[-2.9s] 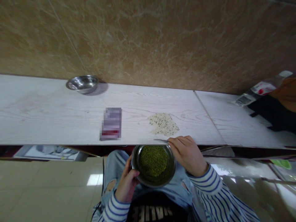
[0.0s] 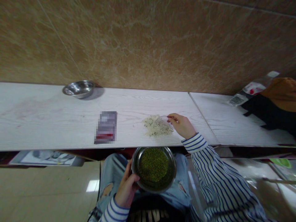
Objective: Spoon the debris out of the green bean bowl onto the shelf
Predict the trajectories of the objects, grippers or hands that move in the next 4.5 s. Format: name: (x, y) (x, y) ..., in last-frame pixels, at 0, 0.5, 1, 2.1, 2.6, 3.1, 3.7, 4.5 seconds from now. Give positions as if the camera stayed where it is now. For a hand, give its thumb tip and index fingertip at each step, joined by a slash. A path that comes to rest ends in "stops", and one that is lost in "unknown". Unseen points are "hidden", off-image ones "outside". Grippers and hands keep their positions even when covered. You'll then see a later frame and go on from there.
clear plastic scraper: (163, 119) (160, 123) (159, 126) (160, 133) (164, 133) (164, 139) (164, 132) (158, 137)
right hand: (169, 119)/(165, 118) (167, 123)/(163, 122) (166, 126)/(162, 125) (166, 131)/(163, 130) (171, 132)/(168, 131) (171, 140)/(167, 138) (171, 131)/(167, 129) (165, 136)/(162, 134)

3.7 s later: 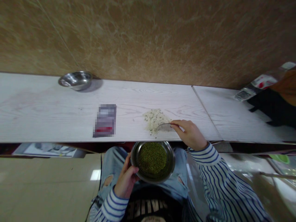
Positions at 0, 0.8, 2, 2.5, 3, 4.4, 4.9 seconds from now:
clear plastic scraper: (165, 126) (159, 132) (157, 136) (152, 133) (159, 136) (159, 129) (165, 131)
right hand: (172, 126)/(169, 124) (166, 130)/(163, 128) (165, 136)/(162, 134) (159, 134)/(157, 132) (166, 138)/(163, 135) (166, 131)/(164, 129) (172, 133)/(170, 131)

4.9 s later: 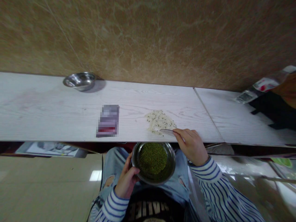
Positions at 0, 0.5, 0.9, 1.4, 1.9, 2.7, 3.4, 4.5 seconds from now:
clear plastic scraper: (167, 131) (169, 134) (171, 137) (169, 138) (165, 137) (167, 134) (170, 133) (164, 127)
right hand: (174, 134)/(172, 131) (177, 138)/(174, 134) (180, 141)/(177, 137) (177, 141)/(174, 139) (173, 140)/(170, 137) (175, 137)/(172, 134) (178, 137)/(175, 134) (172, 130)/(169, 127)

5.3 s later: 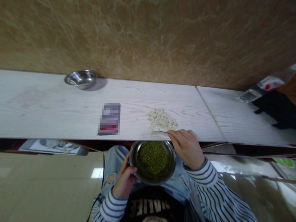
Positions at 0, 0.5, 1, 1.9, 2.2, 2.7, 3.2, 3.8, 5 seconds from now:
clear plastic scraper: (161, 133) (161, 133) (160, 131) (157, 135) (153, 135) (162, 135) (161, 132) (159, 136) (159, 131)
right hand: (170, 136)/(167, 134) (170, 136)/(167, 133) (168, 135)/(165, 132) (165, 138)/(162, 135) (161, 137)/(158, 135) (170, 139)/(167, 136) (169, 135)/(166, 132) (168, 138)/(165, 135) (167, 134)/(164, 132)

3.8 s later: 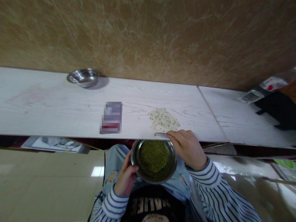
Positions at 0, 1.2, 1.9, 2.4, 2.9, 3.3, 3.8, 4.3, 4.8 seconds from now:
clear plastic scraper: (161, 135) (161, 131) (162, 134) (162, 137) (158, 133) (167, 120) (169, 105) (163, 105) (163, 112)
right hand: (170, 137)/(167, 134) (169, 133)/(166, 131) (171, 136)/(167, 134) (170, 139)/(167, 137) (164, 135)/(162, 132) (175, 123)/(172, 120) (175, 106)/(172, 105) (169, 104)/(167, 103) (170, 112)/(166, 111)

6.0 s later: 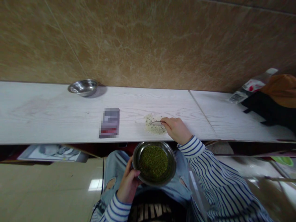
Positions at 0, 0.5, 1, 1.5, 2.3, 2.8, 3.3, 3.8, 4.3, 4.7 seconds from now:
steel bowl of green mung beans: (154, 163) (155, 164) (153, 165) (152, 168) (151, 167) (157, 163) (157, 168) (160, 165) (163, 164) (160, 163)
clear plastic scraper: (156, 124) (156, 127) (157, 128) (158, 128) (162, 133) (181, 117) (186, 123) (173, 132) (163, 127) (161, 124)
left hand: (139, 170)/(135, 156) (140, 172)/(136, 157) (138, 173)/(134, 159) (137, 179)/(133, 162) (135, 175)/(133, 158) (141, 165)/(138, 153) (141, 172)/(138, 158) (146, 171)/(142, 157) (147, 168)/(143, 155) (145, 168)/(142, 154)
right hand: (163, 123)/(160, 122) (163, 126)/(160, 124) (163, 127)/(160, 126) (166, 128)/(162, 126) (171, 134)/(167, 131) (187, 119)/(185, 117) (190, 124)/(191, 122) (180, 131)/(177, 131) (167, 125)/(165, 125) (167, 121)/(165, 122)

